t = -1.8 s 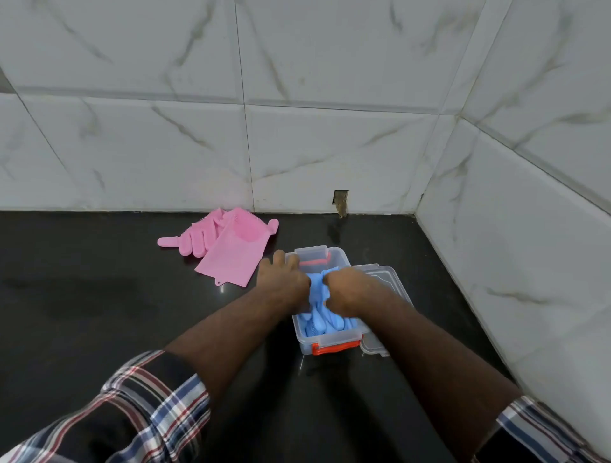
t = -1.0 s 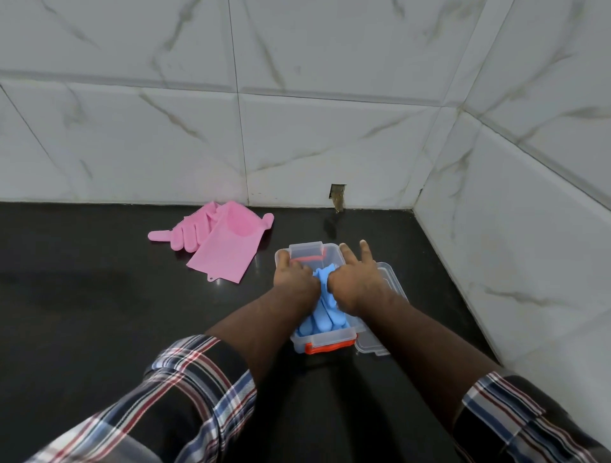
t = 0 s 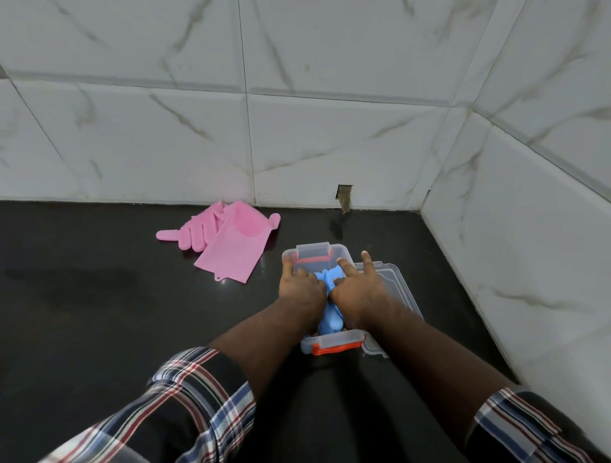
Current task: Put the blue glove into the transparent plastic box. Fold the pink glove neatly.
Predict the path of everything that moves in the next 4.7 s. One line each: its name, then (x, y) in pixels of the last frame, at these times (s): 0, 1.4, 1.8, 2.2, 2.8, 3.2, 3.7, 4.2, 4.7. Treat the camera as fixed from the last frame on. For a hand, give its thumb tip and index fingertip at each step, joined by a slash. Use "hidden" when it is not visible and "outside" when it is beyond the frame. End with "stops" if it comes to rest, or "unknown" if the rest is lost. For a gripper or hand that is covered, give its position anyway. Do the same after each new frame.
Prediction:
blue rubber glove: (329, 301) (361, 294) stops
transparent plastic box with red clips: (325, 300) (325, 300) (325, 300) (325, 300) (364, 288) stops
pink rubber glove: (237, 240) (237, 240) (237, 237) (241, 237) (246, 240) (249, 242) (252, 262) (259, 287) (256, 293)
left hand: (314, 321)/(314, 287) (214, 293)/(212, 280) (213, 280)/(211, 260) (225, 278)/(225, 261) (239, 282)/(239, 267) (226, 275)/(224, 286) (218, 282)/(220, 288) (218, 296)/(233, 278) (222, 295)/(225, 295)
right hand: (334, 318)/(329, 294) (235, 299)/(237, 284) (236, 294)/(233, 274) (241, 296)/(242, 280) (281, 295)/(275, 274) (256, 292)/(260, 267) (252, 312)/(237, 302) (281, 333)/(265, 338) (275, 350)/(269, 309)

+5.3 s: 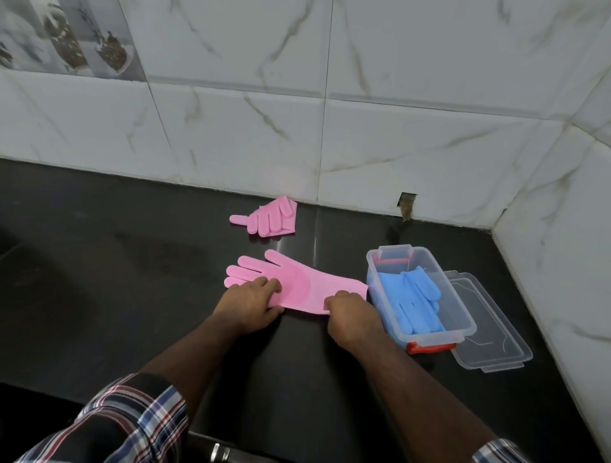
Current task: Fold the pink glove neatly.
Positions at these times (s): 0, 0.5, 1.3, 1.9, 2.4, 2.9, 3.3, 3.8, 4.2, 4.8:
pink rubber glove: (298, 287) (297, 303) (279, 317) stops
pink rubber glove: (270, 219) (270, 219) (270, 219) (270, 219) (270, 219) (286, 230) (287, 239) (278, 241) (292, 212) (312, 189)
left hand: (281, 306)/(276, 291) (276, 313)/(269, 309) (254, 280)/(251, 283) (259, 260)/(263, 247) (264, 253)/(265, 240) (261, 197)/(267, 206) (270, 244)/(265, 226) (265, 218)/(269, 198) (232, 155)/(244, 166) (267, 154)/(291, 194)
right hand: (336, 317)/(328, 304) (321, 322)/(322, 311) (284, 296)/(289, 297) (278, 269)/(288, 257) (281, 263)/(289, 254) (283, 260)/(288, 252) (289, 260)/(293, 254) (264, 264)/(280, 227) (306, 176)/(314, 171) (307, 152)/(302, 150)

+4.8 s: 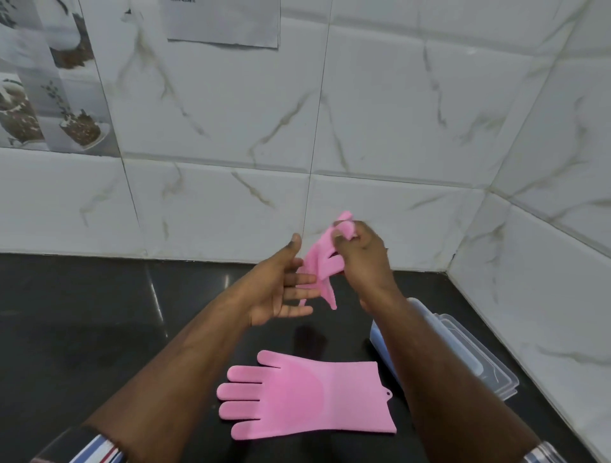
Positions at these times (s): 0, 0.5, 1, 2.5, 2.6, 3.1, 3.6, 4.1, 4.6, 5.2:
pink rubber glove: (325, 260) (293, 281) (296, 307) (310, 400) (309, 399) (300, 394) (296, 386) (295, 384) (294, 383) (289, 381)
left hand: (300, 236)/(314, 268) (288, 264)/(301, 262) (297, 274)/(311, 285) (264, 368)/(258, 369) (255, 372)/(250, 365) (236, 355)/(239, 357) (254, 347)/(250, 348) (251, 337)/(247, 346) (251, 330)/(250, 337) (222, 359)/(219, 360)
right hand: (337, 232)/(330, 230) (331, 281)/(322, 276) (310, 278)/(304, 263) (350, 380)/(349, 350) (350, 383)/(348, 351) (345, 365)/(348, 362) (350, 375)/(349, 361) (354, 358)/(358, 356) (350, 364)/(352, 352) (287, 421)/(285, 396)

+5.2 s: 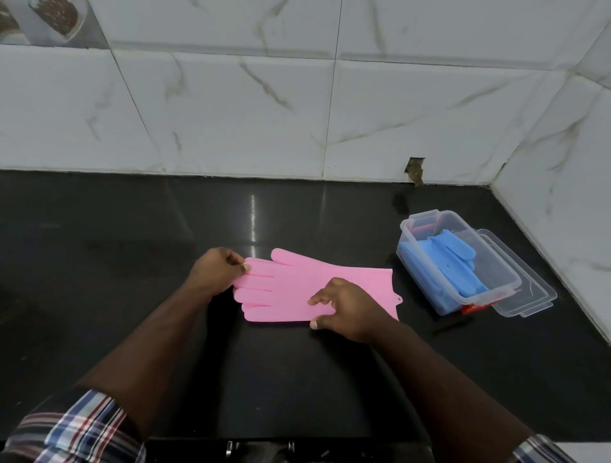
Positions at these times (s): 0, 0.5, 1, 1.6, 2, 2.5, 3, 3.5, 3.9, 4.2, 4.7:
pink rubber glove: (310, 304) (310, 304) (310, 304) (313, 295) (316, 293) (316, 293) (318, 291) (322, 291) (323, 290) (324, 287) (331, 287)
pink rubber glove: (313, 289) (308, 282) (310, 288) (313, 290) (314, 289) (313, 290) (316, 288) (321, 288) (321, 288) (322, 284) (329, 284)
left hand: (247, 268)/(243, 269) (249, 238)/(249, 242) (237, 261)/(235, 271) (235, 265)/(234, 266) (239, 261)/(240, 262) (240, 272)/(237, 276) (264, 261)/(265, 252) (321, 294)/(314, 259) (321, 293)/(314, 258) (324, 292)/(317, 257) (326, 297)/(321, 260)
right hand: (311, 322)/(309, 301) (313, 299)/(308, 294) (327, 290)/(323, 282) (379, 266)/(380, 264) (386, 271)/(387, 260) (381, 277)/(381, 257) (381, 268)/(377, 250) (383, 281)/(393, 257) (379, 288)/(380, 273) (384, 284)/(383, 269) (384, 284)/(391, 255)

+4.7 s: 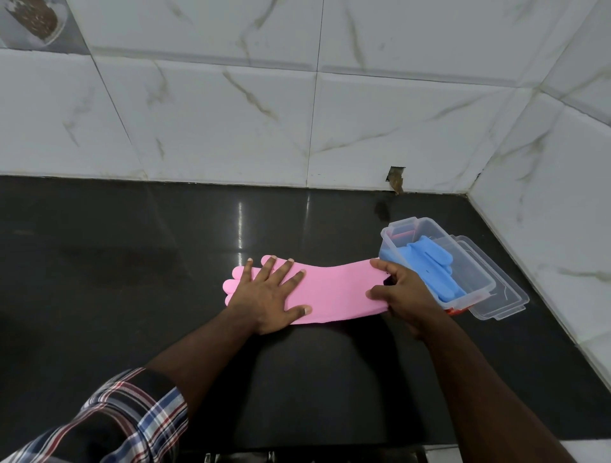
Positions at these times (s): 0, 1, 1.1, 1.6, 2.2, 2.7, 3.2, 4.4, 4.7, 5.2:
pink rubber glove: (310, 293) (301, 292) (300, 292) (300, 292) (280, 292) (268, 301) (268, 289) (266, 290) (268, 291) (275, 292)
pink rubber glove: (310, 290) (301, 290) (300, 289) (299, 289) (278, 289) (262, 298) (265, 288) (266, 289) (268, 290) (275, 291)
left hand: (307, 304)/(303, 266) (310, 315)/(302, 268) (309, 314)/(301, 267) (304, 305)/(301, 268) (224, 290)/(222, 284) (225, 288)/(232, 285) (224, 288)/(235, 283) (229, 283)/(225, 285) (247, 284)/(239, 278) (257, 292)/(233, 269)
right hand: (364, 290)/(371, 261) (323, 286)/(322, 237) (322, 285)/(321, 237) (318, 283)/(318, 235) (306, 277)/(305, 233) (261, 290)/(258, 245) (242, 299)/(236, 282) (267, 289)/(265, 272) (261, 293)/(258, 274) (312, 293)/(309, 280)

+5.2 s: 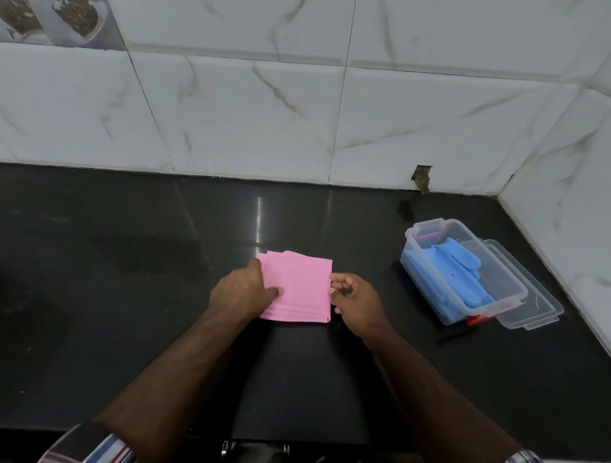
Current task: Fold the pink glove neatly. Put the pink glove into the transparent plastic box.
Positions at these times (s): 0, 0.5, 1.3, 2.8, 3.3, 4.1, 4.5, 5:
transparent plastic box with red clips: (463, 271) (463, 271) (463, 271) (463, 271) (463, 271) (452, 273) (430, 279) (442, 275)
pink rubber glove: (296, 288) (290, 287) (283, 286) (290, 288) (266, 287) (266, 287) (266, 287) (274, 284)
pink rubber glove: (296, 287) (290, 286) (283, 285) (290, 287) (266, 286) (266, 286) (266, 286) (274, 283)
left hand: (277, 287)/(255, 264) (257, 283)/(252, 261) (251, 282)/(244, 258) (290, 302)/(273, 258) (347, 275)/(338, 242) (431, 261)/(427, 251) (376, 259)/(361, 246) (341, 322)/(317, 284)
right hand: (332, 291)/(329, 277) (325, 301)/(326, 281) (312, 290)/(315, 265) (303, 296)/(313, 263) (350, 278)/(351, 246) (466, 255)/(472, 233) (432, 247)/(437, 228) (371, 244)/(365, 234)

